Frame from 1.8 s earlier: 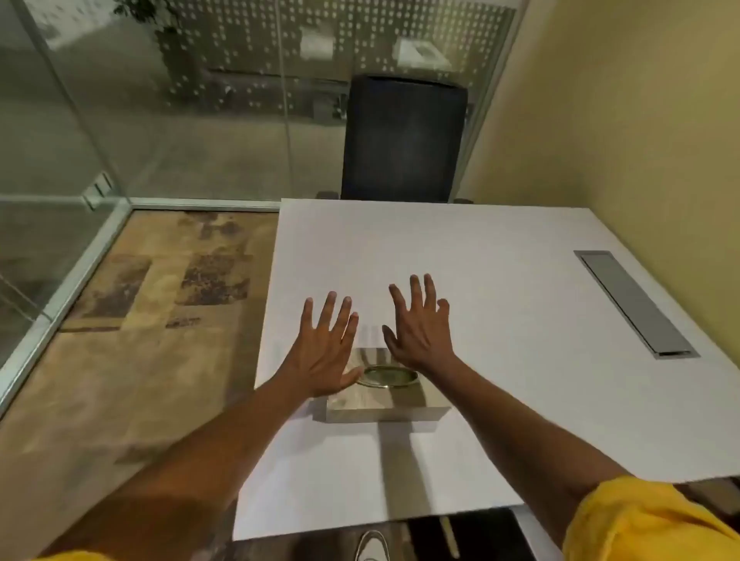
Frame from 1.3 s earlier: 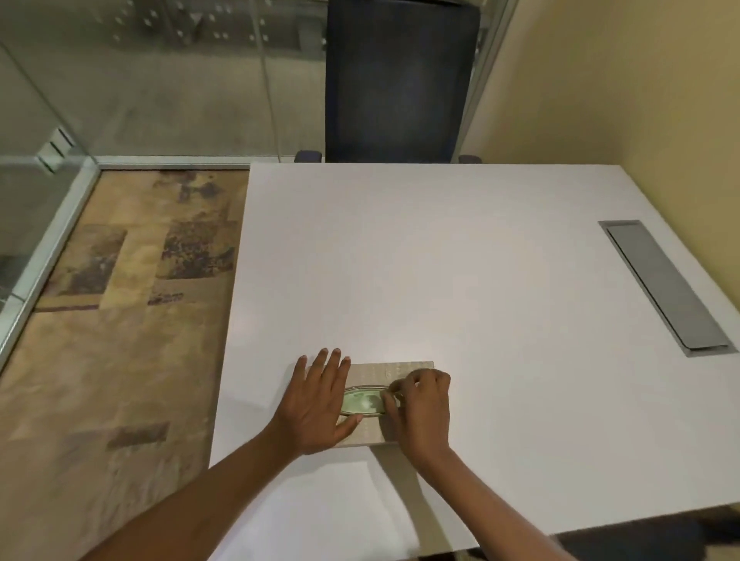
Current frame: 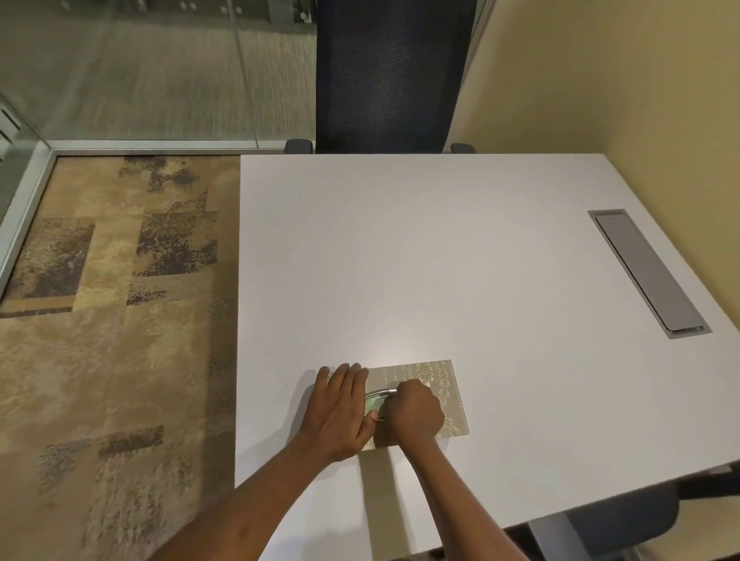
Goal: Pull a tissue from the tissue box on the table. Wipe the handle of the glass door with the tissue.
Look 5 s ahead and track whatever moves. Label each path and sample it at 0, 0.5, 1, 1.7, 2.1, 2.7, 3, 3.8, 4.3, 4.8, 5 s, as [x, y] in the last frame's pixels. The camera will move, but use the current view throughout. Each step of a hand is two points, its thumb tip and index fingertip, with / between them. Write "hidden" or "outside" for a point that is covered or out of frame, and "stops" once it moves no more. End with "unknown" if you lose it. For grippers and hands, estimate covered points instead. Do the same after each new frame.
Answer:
white paper tissue: hidden [410, 402] [383, 391] hidden hidden hidden hidden hidden hidden hidden hidden
left hand: [371, 409]/[359, 376] [383, 407]/[374, 373] [354, 385]/[355, 379] unknown
right hand: [399, 401]/[393, 404] [422, 398]/[453, 395] [398, 379]/[420, 391] unknown

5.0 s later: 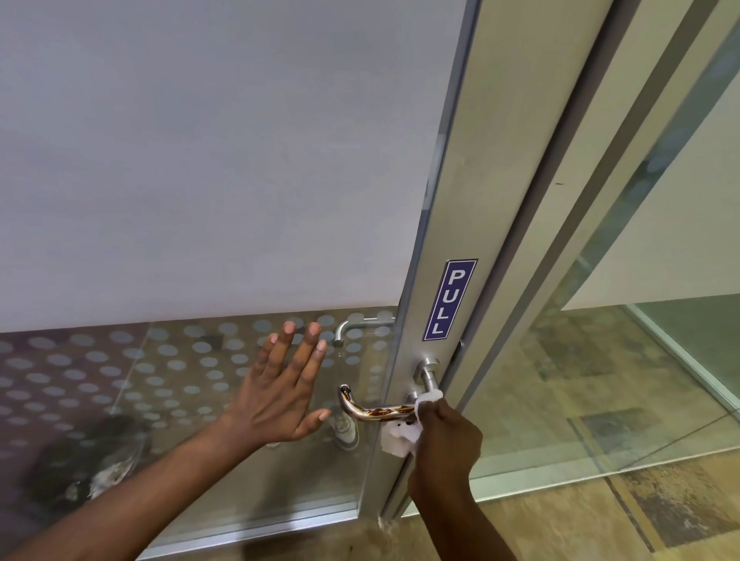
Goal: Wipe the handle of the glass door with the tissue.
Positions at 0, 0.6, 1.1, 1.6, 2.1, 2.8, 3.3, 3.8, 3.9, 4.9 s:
white paper tissue: [407, 426] [383, 397] [346, 384] [325, 393] [365, 463] [368, 426] [465, 393] [356, 401] [346, 395] [430, 390]
left hand: [334, 394]/[321, 329] [331, 395]/[320, 330] [329, 397]/[319, 329] [306, 399]/[316, 328] [298, 391]/[315, 326] [304, 393]/[314, 332] [307, 393]/[314, 332] stops
right hand: [421, 402]/[413, 399] [387, 410]/[384, 402] [342, 406]/[341, 392] [317, 451]/[342, 451] [361, 448]/[355, 439] [358, 439]/[354, 401] [468, 388]/[465, 379] [357, 409]/[351, 394] [351, 406]/[344, 400] [448, 399]/[434, 396]

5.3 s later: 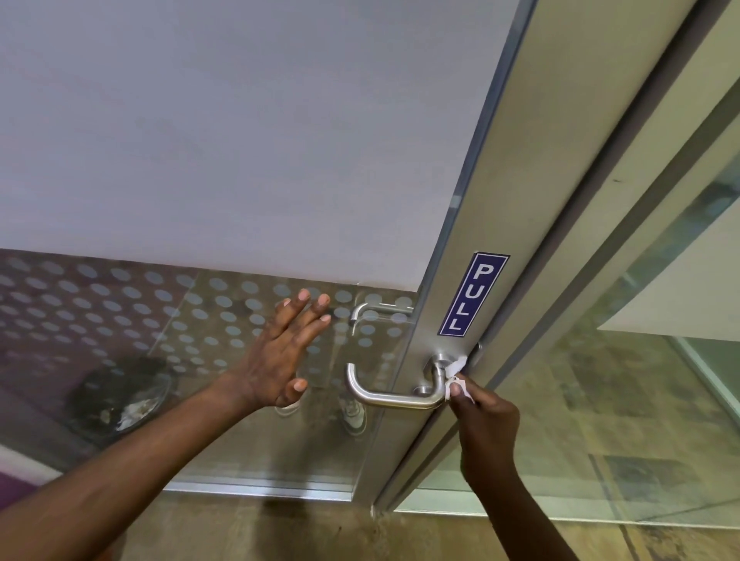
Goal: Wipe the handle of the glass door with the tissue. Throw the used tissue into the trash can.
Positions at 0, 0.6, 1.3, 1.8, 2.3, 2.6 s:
white paper tissue: [457, 379] [363, 401] [43, 444] outside outside hidden
left hand: [318, 361]/[327, 303] [317, 363]/[324, 304] [25, 448]/[36, 428] outside outside outside
right hand: [448, 387]/[453, 367] [348, 422]/[351, 392] [50, 453]/[34, 443] outside outside outside

